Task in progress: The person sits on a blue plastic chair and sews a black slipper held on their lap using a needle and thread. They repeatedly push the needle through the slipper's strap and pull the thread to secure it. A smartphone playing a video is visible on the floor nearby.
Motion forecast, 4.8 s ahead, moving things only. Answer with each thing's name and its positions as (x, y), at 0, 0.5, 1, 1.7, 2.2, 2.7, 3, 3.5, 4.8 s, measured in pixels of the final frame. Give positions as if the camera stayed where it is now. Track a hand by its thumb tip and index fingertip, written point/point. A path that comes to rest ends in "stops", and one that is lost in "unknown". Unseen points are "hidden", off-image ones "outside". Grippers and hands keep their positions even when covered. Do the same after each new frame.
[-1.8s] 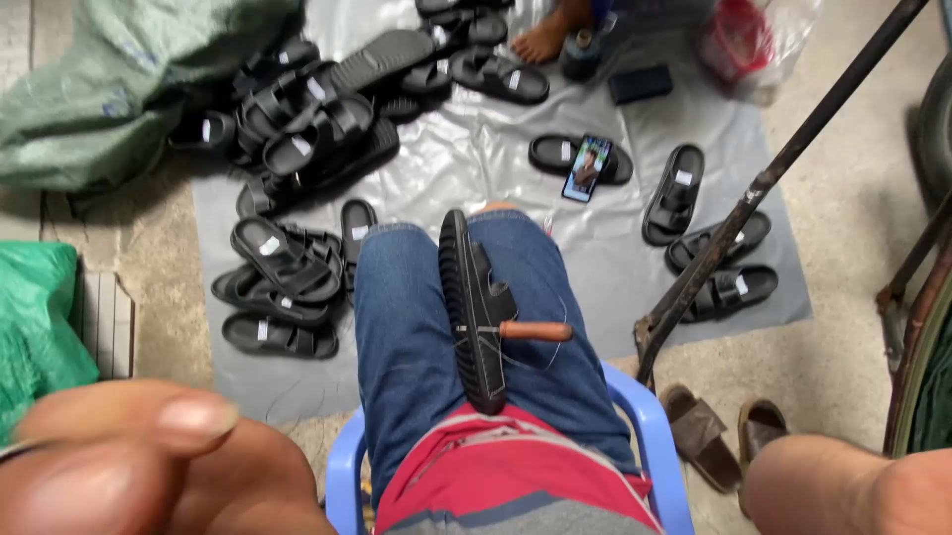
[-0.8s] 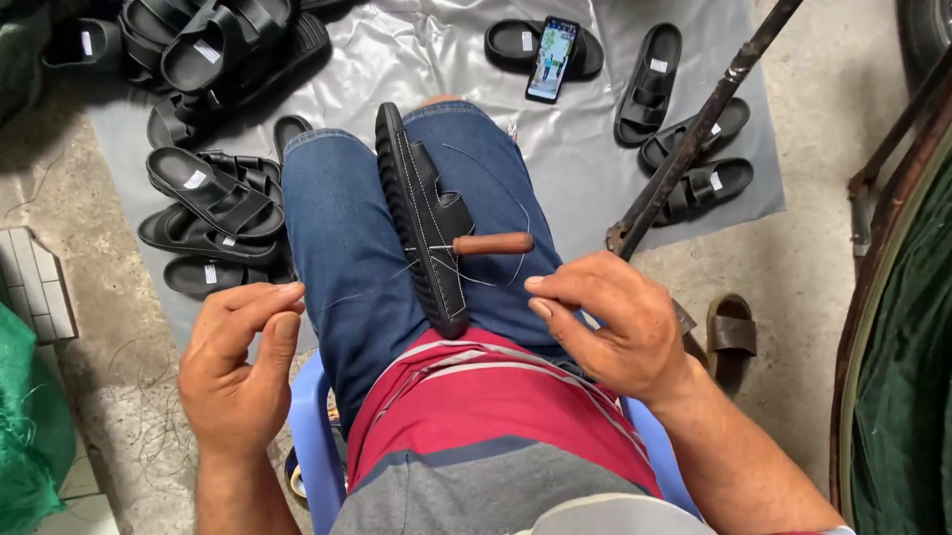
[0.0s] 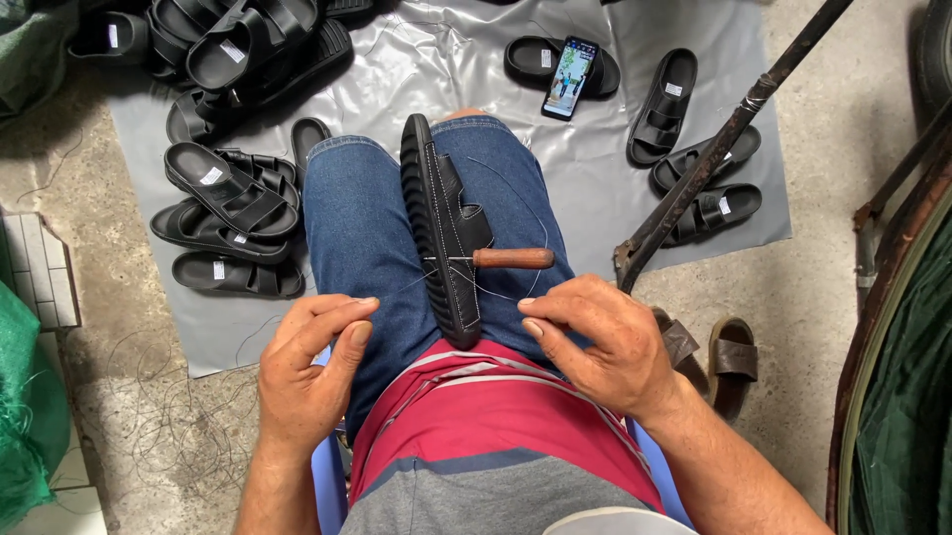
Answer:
wooden-handled sewing awl: (503, 259) (503, 259) (503, 259) (503, 259) (503, 259) (503, 259) (503, 259) (482, 259) hidden
thin sewing thread: (488, 291) (487, 289) (484, 283) (481, 289) (479, 292) (477, 286) (473, 295) (449, 282) (420, 262)
left hand: (363, 326)/(370, 308) (368, 324)/(375, 306) (387, 321)/(396, 303) (461, 367)/(449, 384) (460, 366)/(449, 386) (458, 364)/(455, 379) (452, 371)/(442, 390) (409, 316)/(396, 287) (427, 280)/(415, 251)
right hand: (530, 319)/(526, 307) (529, 308)/(526, 296) (522, 304)/(519, 293) (511, 322)/(506, 308) (504, 328)/(500, 314) (499, 330)/(492, 318) (493, 347)/(486, 335) (476, 277)/(464, 255) (466, 269)/(450, 254)

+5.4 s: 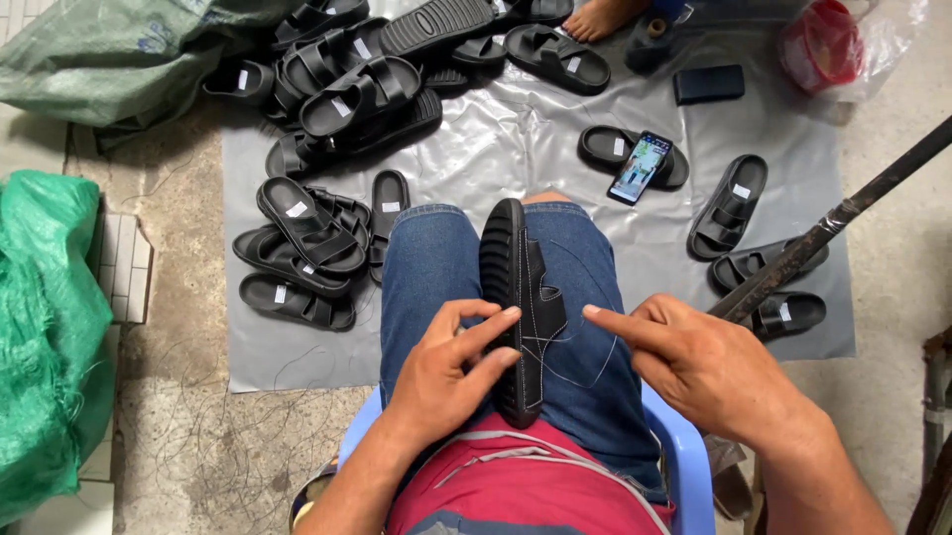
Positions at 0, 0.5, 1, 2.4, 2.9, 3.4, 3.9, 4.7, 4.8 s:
wooden-handled sewing awl: (613, 333) (622, 348) (624, 343) hidden (561, 333) (568, 343) (537, 324) hidden hidden
thin sewing thread: (571, 363) (569, 358) (577, 347) (546, 348) (490, 350) (491, 349) (477, 338) (404, 369) (403, 370)
left hand: (509, 354)/(517, 310) (534, 340)/(539, 328) (552, 340)/(555, 322) (463, 386)/(496, 336) (437, 452)/(465, 477) (482, 356)/(504, 325) (445, 333)/(454, 307) (511, 358)/(501, 335) (512, 358)/(503, 335)
right hand: (639, 352)/(587, 308) (612, 363)/(591, 282) (590, 358)/(588, 275) (801, 280)/(800, 310) (533, 327)/(537, 321) (536, 329)/(532, 325) (565, 336)/(536, 319) (573, 338)/(527, 322) (572, 341)/(526, 324)

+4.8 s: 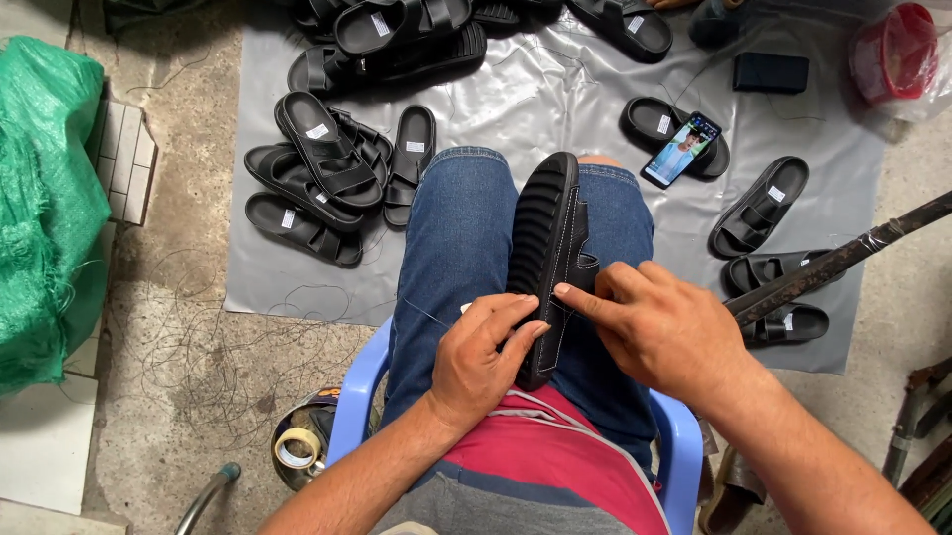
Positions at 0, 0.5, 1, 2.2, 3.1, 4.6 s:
thin sewing thread: (431, 317) (430, 319) (430, 318) (418, 341) (420, 336) (583, 328)
left hand: (541, 323)/(538, 298) (543, 326)/(541, 300) (550, 323)/(549, 295) (538, 359)/(531, 316) (534, 351)/(535, 314) (518, 318)/(553, 279)
right hand: (604, 317)/(561, 291) (586, 304)/(553, 287) (574, 289)/(563, 291) (588, 335)/(553, 302) (564, 308)/(550, 305) (661, 347)/(613, 293)

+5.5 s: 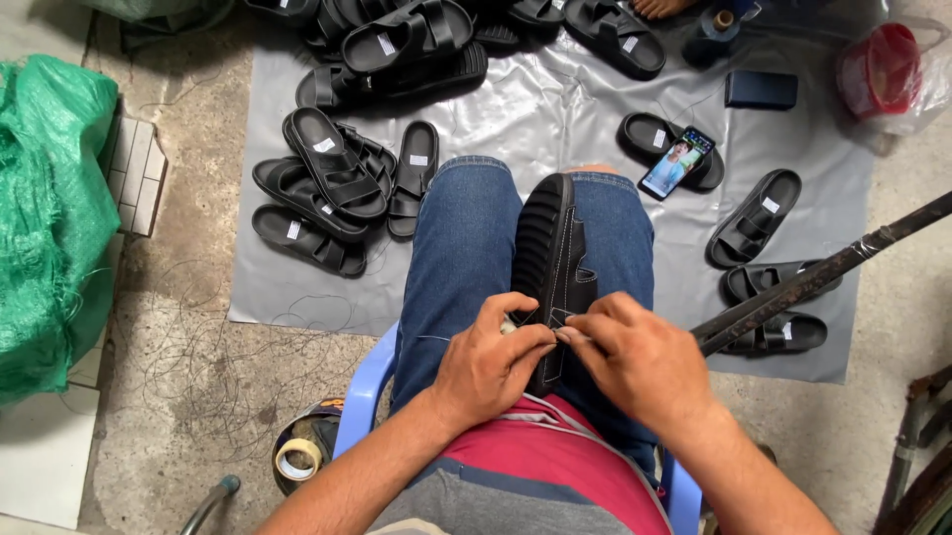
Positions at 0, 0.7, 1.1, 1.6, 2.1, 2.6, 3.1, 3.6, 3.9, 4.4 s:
wooden-handled sewing awl: hidden (599, 322) (587, 308) (593, 318) (564, 306) hidden hidden hidden hidden (545, 298)
thin sewing thread: (556, 322) (561, 332) (530, 327) (524, 320) (523, 309) (443, 318) (441, 322) (428, 324) (426, 322) (423, 329)
left hand: (545, 343)/(549, 338) (514, 328)/(522, 301) (493, 364)/(519, 357) (500, 325)/(523, 295) (526, 325)/(526, 279) (539, 331)/(530, 303) (539, 331)/(532, 304) (539, 335)/(538, 309) stops
right hand: (571, 331)/(574, 324) (598, 316)/(591, 292) (564, 302)/(563, 293) (564, 310)/(564, 302) (597, 319)/(567, 301) (598, 314)/(558, 299) (599, 314)/(558, 298) (594, 321)/(555, 297) (581, 307)/(559, 302) (578, 312)/(564, 298)

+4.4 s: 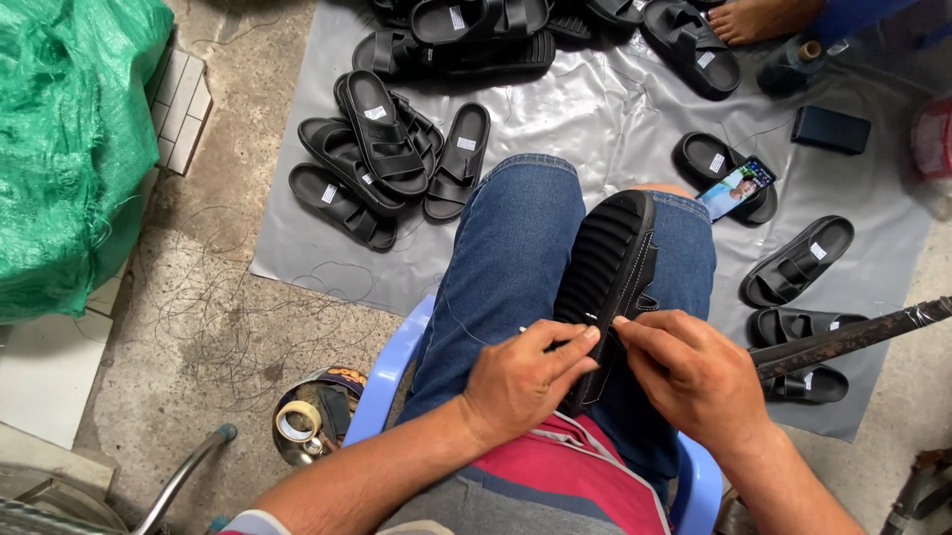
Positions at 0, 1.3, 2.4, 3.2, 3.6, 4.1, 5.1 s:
wooden-handled sewing awl: (598, 318) hidden hidden (656, 332) (653, 344) (676, 354) hidden
thin sewing thread: (467, 328) (654, 354) (630, 353) (625, 335) (575, 332) (546, 306) (493, 314)
left hand: (589, 359)/(594, 332) (623, 357)/(636, 312) (588, 365)/(596, 356) (556, 413)/(578, 429) (552, 329)/(595, 306) (429, 250)/(433, 254) (602, 353)/(605, 318)
right hand: (631, 339)/(620, 322) (706, 386)/(679, 331) (805, 340)/(822, 355) (634, 318)/(638, 316) (629, 327)/(632, 319) (643, 353)/(650, 319) (659, 342)/(626, 316)

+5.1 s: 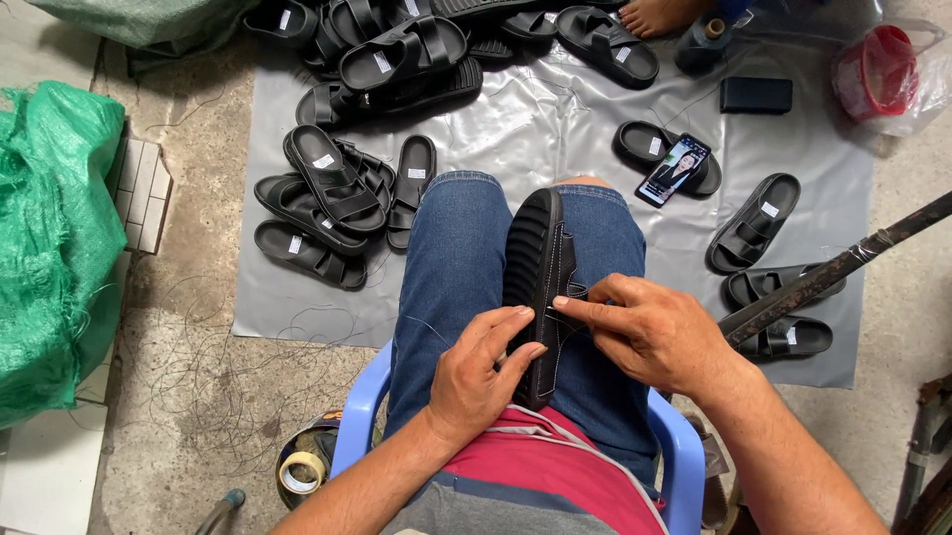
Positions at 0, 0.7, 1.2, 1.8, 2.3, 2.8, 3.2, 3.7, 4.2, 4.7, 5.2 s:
wooden-handled sewing awl: hidden hidden (539, 304) (538, 303) (582, 315) (629, 327) (565, 312) (757, 268) (582, 310) (588, 314) (561, 305)
thin sewing thread: (430, 328) (423, 334) (423, 335) (517, 312) (592, 327) (573, 322) (554, 313) (560, 323) (527, 327) (515, 322) (515, 306)
left hand: (539, 345)/(533, 311) (536, 347)/(533, 317) (522, 341)/(526, 314) (507, 314)/(513, 301) (511, 329)/(550, 285) (548, 312)/(554, 303) (533, 337)/(540, 331) (522, 343)/(528, 321) (486, 376)/(511, 390) (502, 325)/(535, 292) (487, 307)/(483, 261)
right hand: (595, 324)/(560, 306) (580, 319)/(551, 306) (560, 309)/(552, 303) (567, 329)/(549, 304) (644, 331)/(602, 284) (625, 341)/(601, 283) (566, 323)/(568, 325) (695, 262)/(698, 250) (568, 305)/(566, 298) (562, 302)/(556, 294) (596, 320)/(564, 299)

